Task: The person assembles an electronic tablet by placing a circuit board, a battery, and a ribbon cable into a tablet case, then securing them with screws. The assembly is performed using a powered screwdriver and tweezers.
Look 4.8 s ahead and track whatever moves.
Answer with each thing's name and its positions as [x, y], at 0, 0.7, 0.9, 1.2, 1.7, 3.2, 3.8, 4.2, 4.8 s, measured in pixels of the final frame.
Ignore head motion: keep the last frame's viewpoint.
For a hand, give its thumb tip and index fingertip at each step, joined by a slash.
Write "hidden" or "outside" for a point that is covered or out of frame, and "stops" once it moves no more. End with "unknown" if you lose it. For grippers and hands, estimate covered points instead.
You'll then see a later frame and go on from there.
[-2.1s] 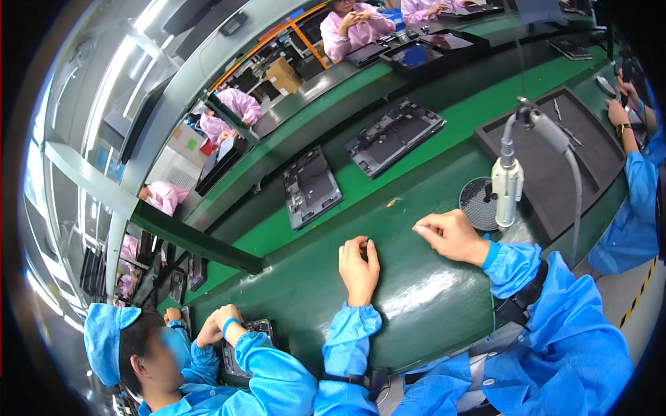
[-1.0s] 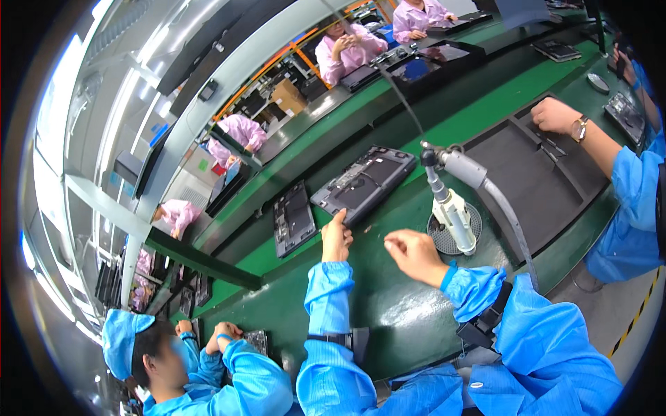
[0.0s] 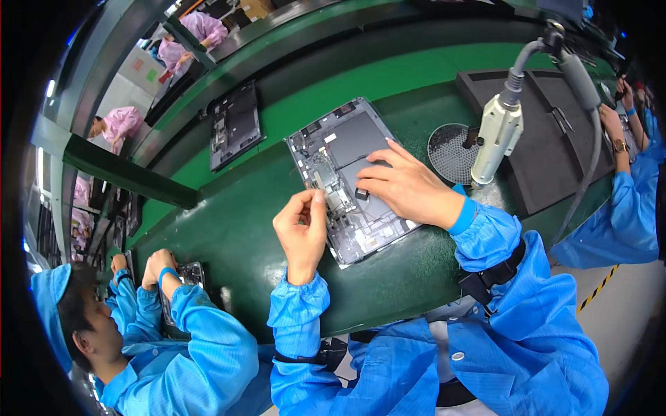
cream powered screwdriver: [497, 137] [497, 137] [497, 137] [497, 137] [497, 137] [470, 93] [473, 95] [469, 97] [435, 161]
small black wired module: [362, 191] [369, 226] [360, 215] [368, 225] [369, 238] [373, 231] stops
left hand: [320, 194]/[321, 193] [367, 233]/[362, 217] [355, 220]/[354, 211] [353, 222]/[353, 217] [353, 222]/[351, 221] [359, 241]/[358, 233] [353, 248]/[357, 233] [363, 247]/[364, 231] [373, 243]/[371, 229]
right hand: [379, 191]/[363, 182] [377, 214]/[373, 210] [374, 213]/[370, 202] [382, 185]/[382, 177] [382, 231]/[380, 224] [442, 89]/[443, 106] [446, 92]/[446, 108] [441, 97]/[444, 109] [416, 173]/[369, 176]

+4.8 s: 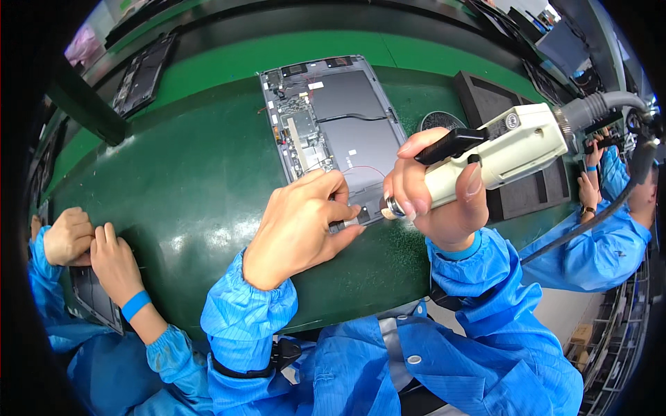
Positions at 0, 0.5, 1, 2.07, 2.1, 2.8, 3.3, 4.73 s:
cream powered screwdriver: [494, 154] [481, 165] [509, 127] [509, 109] [509, 107] [444, 165] [416, 171] [523, 153]
left hand: [349, 231]/[352, 213] [352, 232]/[352, 216] [347, 229]/[350, 210] [322, 196]/[324, 187] [320, 195]/[321, 186] [332, 191]/[333, 177] [332, 187]/[329, 182] [284, 152]/[269, 127]
right hand: [488, 161]/[397, 145] [457, 187]/[382, 168] [495, 120]/[429, 87] [481, 93]/[474, 98] [480, 93]/[472, 97] [420, 184]/[347, 157] [383, 192]/[335, 162] [421, 194]/[418, 169]

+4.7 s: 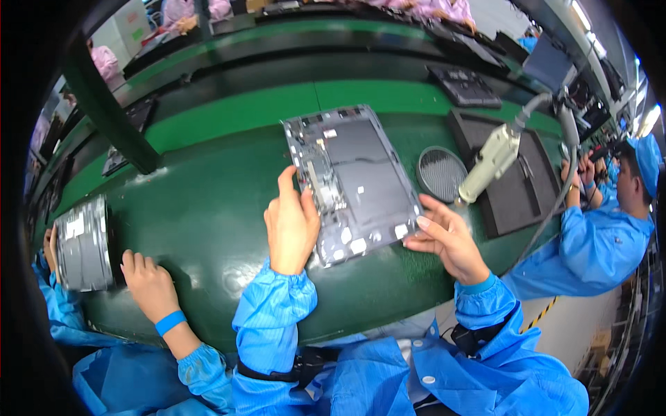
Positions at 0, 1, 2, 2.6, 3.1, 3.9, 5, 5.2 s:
open grey tablet case: [352, 182] [241, 91] stops
open grey tablet case: [464, 86] [464, 86] [464, 86] [464, 86] [464, 86] [431, 85] [339, 184] [339, 184]
left hand: [306, 191]/[293, 170] [319, 193]/[314, 191] [339, 189]/[340, 179] [345, 187]/[343, 180] [396, 114]/[393, 104] [383, 106]/[384, 99] [307, 188]/[301, 195] [319, 194]/[313, 199]
right hand: [421, 217]/[417, 200] [351, 193]/[343, 183] [345, 199]/[338, 188] [353, 187]/[348, 187] [389, 162]/[397, 186] [387, 153]/[395, 146] [353, 184]/[349, 170] [364, 188]/[356, 171]

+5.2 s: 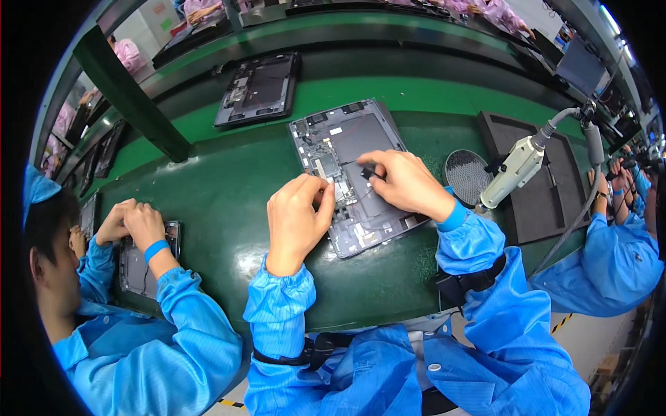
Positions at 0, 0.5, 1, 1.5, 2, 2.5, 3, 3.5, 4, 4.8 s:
cream powered screwdriver: [514, 172] [514, 172] [514, 172] [514, 172] [514, 172] [521, 153] [515, 148] [511, 148] [488, 167] [434, 185]
small black wired module: [368, 170] [354, 204] [367, 227] [370, 234] [372, 231] [378, 230] stops
left hand: [328, 184]/[323, 188] [357, 214]/[351, 199] [360, 228]/[359, 224] [360, 228]/[362, 222] [359, 246]/[361, 228] [356, 247]/[357, 230] [348, 250]/[354, 231] [355, 246]/[358, 230] [365, 243]/[364, 232] [366, 243]/[364, 231]
right hand: [374, 180]/[368, 163] [380, 195]/[382, 190] [392, 195]/[395, 188] [383, 230]/[381, 223] [424, 201]/[422, 196] [516, 137]/[489, 141] [513, 133]/[488, 141] [506, 134]/[485, 139] [509, 163]/[434, 156] [428, 198]/[381, 188]

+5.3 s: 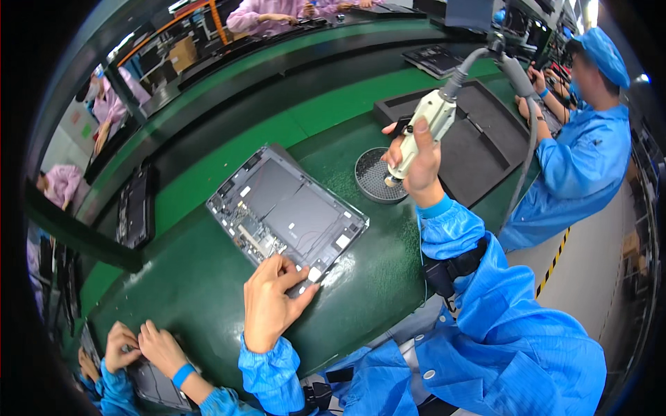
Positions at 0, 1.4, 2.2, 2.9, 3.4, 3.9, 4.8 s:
open grey tablet case: [286, 216] [286, 216] [286, 216] [286, 216] [280, 222] [241, 132] [229, 133]
cream powered screwdriver: [425, 130] [441, 130] [293, 242] [435, 162] [425, 155] stops
left hand: [312, 289]/[304, 275] [296, 272]/[290, 257] [295, 271]/[291, 259] [305, 268]/[286, 250] [263, 252]/[229, 238] [226, 237]/[222, 234] [269, 210]/[265, 216]
right hand: [418, 117]/[393, 128] [443, 114]/[402, 124] [300, 255]/[279, 252] [430, 169]/[432, 154] [340, 226]/[340, 214] [262, 139]/[269, 141] [288, 231]/[289, 232]

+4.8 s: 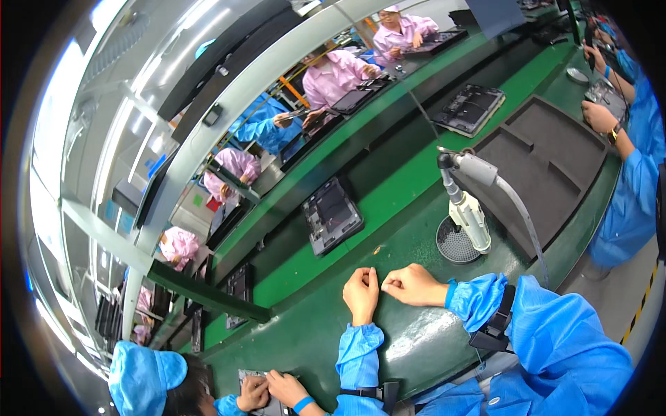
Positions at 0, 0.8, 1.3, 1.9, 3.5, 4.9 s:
open grey tablet case: [468, 109] [468, 109] [468, 109] [460, 113] [390, 278] [389, 275]
small black wired module: hidden hidden hidden hidden [407, 293] [384, 306]
left hand: [373, 269]/[371, 273] [372, 272]/[371, 276] [396, 212]/[392, 216] [451, 139]/[442, 151] [442, 315]/[448, 306] [386, 311]/[382, 309]
right hand: [386, 286]/[388, 286] [379, 286]/[391, 289] [397, 268]/[414, 274] [408, 277]/[409, 268] [421, 255]/[413, 247] [415, 318]/[420, 309]

